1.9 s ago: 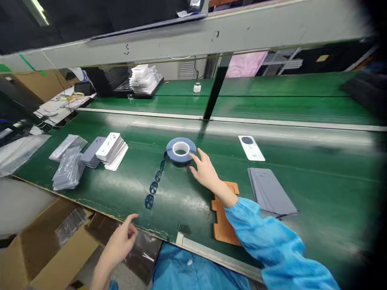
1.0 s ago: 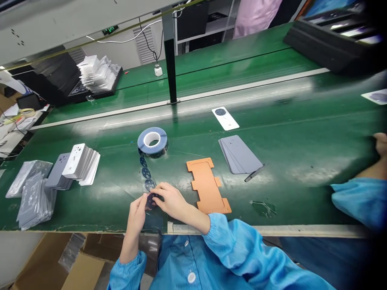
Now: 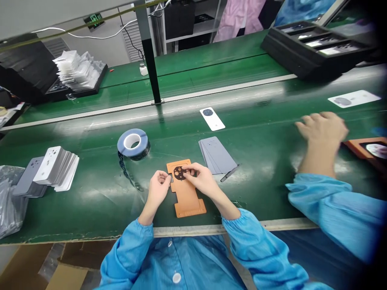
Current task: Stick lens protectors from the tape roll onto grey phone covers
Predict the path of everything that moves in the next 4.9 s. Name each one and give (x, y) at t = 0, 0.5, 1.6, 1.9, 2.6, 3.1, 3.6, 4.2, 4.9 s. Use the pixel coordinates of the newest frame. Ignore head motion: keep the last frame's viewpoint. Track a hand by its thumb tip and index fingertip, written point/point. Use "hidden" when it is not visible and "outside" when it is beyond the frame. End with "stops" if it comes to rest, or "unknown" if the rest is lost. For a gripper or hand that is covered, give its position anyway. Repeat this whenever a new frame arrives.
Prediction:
grey phone cover with white back: (218, 155) (218, 155) (218, 155) (218, 155) (218, 155) (218, 155) (222, 148) (183, 191) (183, 190)
right hand: (185, 174)/(182, 170) (185, 173)/(182, 170) (185, 171)/(182, 169) (186, 172)/(187, 171) (206, 159)/(206, 156) (213, 157)/(224, 149) (223, 139)/(225, 134) (190, 181)/(183, 166) (191, 181)/(181, 166)

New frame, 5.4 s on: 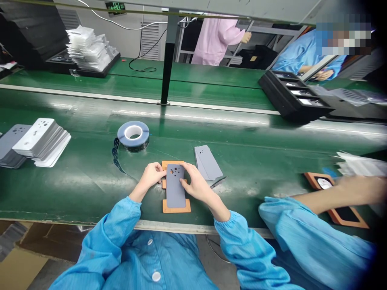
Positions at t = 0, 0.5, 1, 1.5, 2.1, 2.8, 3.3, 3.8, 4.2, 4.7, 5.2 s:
round black lens protector: hidden hidden hidden hidden hidden (161, 173) (184, 121) (191, 121) stops
round black lens protector: (124, 177) (124, 177) (124, 177) (124, 177) (124, 177) (124, 177) (124, 177) (136, 174) (134, 173) (133, 178) (161, 172)
grey phone cover with white back: (175, 186) (178, 185) (177, 186) (178, 186) (178, 186) (162, 186) (183, 128) (193, 128) stops
left hand: (167, 173)/(162, 173) (166, 173)/(162, 172) (169, 173)/(162, 173) (171, 182)/(174, 168) (173, 183)/(175, 169) (157, 178)/(151, 167) (118, 184)/(104, 171) (124, 182)/(130, 177) (123, 184)/(128, 177) (124, 183)/(127, 175) (111, 184)/(97, 171)
right hand: (183, 180)/(178, 163) (183, 179)/(178, 163) (179, 181)/(177, 165) (179, 184)/(173, 170) (183, 189)/(183, 177) (167, 195)/(165, 178) (181, 130)/(184, 130) (136, 169)/(133, 165) (119, 178)/(119, 170) (123, 172)/(127, 174) (165, 170)/(160, 159)

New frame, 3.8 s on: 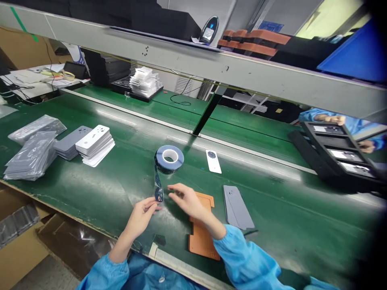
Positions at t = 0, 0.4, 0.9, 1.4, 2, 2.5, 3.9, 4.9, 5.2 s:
round black lens protector: (159, 194) (158, 193) (157, 198) (188, 202) (201, 203) (201, 203) stops
left hand: (159, 203)/(161, 198) (156, 204)/(158, 198) (157, 203)/(157, 194) (146, 201)/(138, 184) (197, 205)/(193, 204) stops
right hand: (171, 193)/(167, 188) (154, 197)/(154, 189) (157, 192)/(158, 194) (198, 203)/(193, 189) (213, 209)/(218, 194) (212, 210)/(216, 195) (214, 210)/(219, 198) (218, 207)/(219, 198) (213, 207)/(214, 199)

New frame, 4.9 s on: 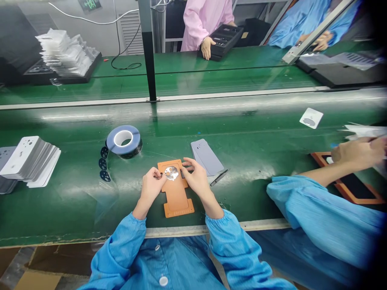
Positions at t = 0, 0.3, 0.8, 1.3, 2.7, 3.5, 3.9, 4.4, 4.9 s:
round black lens protector: (171, 172) (171, 173) (171, 172) (171, 174) hidden hidden (161, 170) (174, 138) (182, 115)
round black lens protector: (105, 176) (105, 176) (105, 176) (105, 176) (105, 176) (105, 176) (105, 176) (115, 178) (126, 180)
grey phone cover with white back: (208, 157) (208, 157) (208, 157) (208, 156) (175, 186) (177, 184) (165, 185) (177, 148) (185, 122)
left hand: (164, 175)/(159, 178) (165, 174)/(159, 178) (166, 174)/(158, 177) (163, 176)/(158, 177) (172, 202)/(171, 175) (157, 190)/(155, 180) (151, 187)/(148, 178) (104, 188)/(89, 181) (124, 192)/(126, 178)
right hand: (184, 167)/(184, 159) (179, 170)/(181, 161) (179, 172)/(178, 162) (202, 155)/(211, 148) (180, 189)/(169, 172) (175, 195)/(174, 174) (165, 200)/(161, 181) unknown

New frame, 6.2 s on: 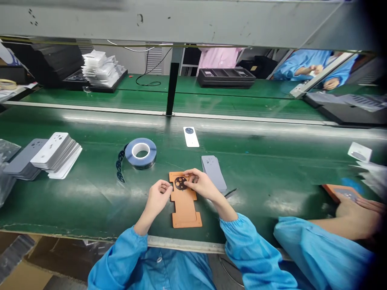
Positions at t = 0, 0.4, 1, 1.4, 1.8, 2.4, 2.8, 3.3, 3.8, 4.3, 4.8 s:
grey phone cover with white back: (214, 172) (214, 172) (214, 172) (214, 172) (214, 172) (214, 172) (214, 172) (217, 169) (187, 198) stops
left hand: (173, 188)/(170, 188) (177, 183)/(173, 185) (176, 185)/(171, 185) (177, 184)/(171, 185) (179, 184)/(172, 184) (178, 184)/(171, 184) (176, 186)/(170, 185) (172, 203)/(166, 193) (183, 208)/(169, 184) (182, 212)/(181, 183) (180, 205)/(179, 186)
right hand: (185, 182)/(184, 175) (187, 182)/(184, 176) (187, 182)/(189, 179) (188, 182)/(191, 180) (190, 183)/(191, 179) (193, 184)/(192, 180) (212, 168)/(212, 152) (218, 157)/(218, 151) (192, 183)/(186, 176) (183, 197)/(178, 180) (189, 199)/(187, 182)

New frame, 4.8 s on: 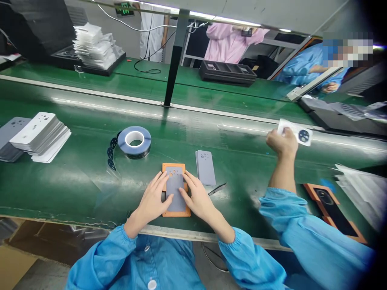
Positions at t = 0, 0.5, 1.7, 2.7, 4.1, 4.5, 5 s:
blue tape roll of lens protectors: (134, 141) (134, 141) (134, 142) (139, 148) (144, 138) stops
round black lens protector: (111, 164) (111, 164) (130, 167) (143, 178) (175, 172) stops
grey phone cover with white back: (175, 189) (165, 188) (192, 131) stops
left hand: (171, 194)/(171, 176) (159, 181)/(159, 177) (129, 180)/(131, 169) (146, 185)/(150, 171) (171, 173)/(164, 174) stops
right hand: (180, 189)/(179, 173) (177, 197)/(173, 182) (159, 152)/(158, 150) (148, 177)/(143, 174) (184, 175)/(181, 169) (182, 175)/(182, 170) (182, 175)/(186, 172)

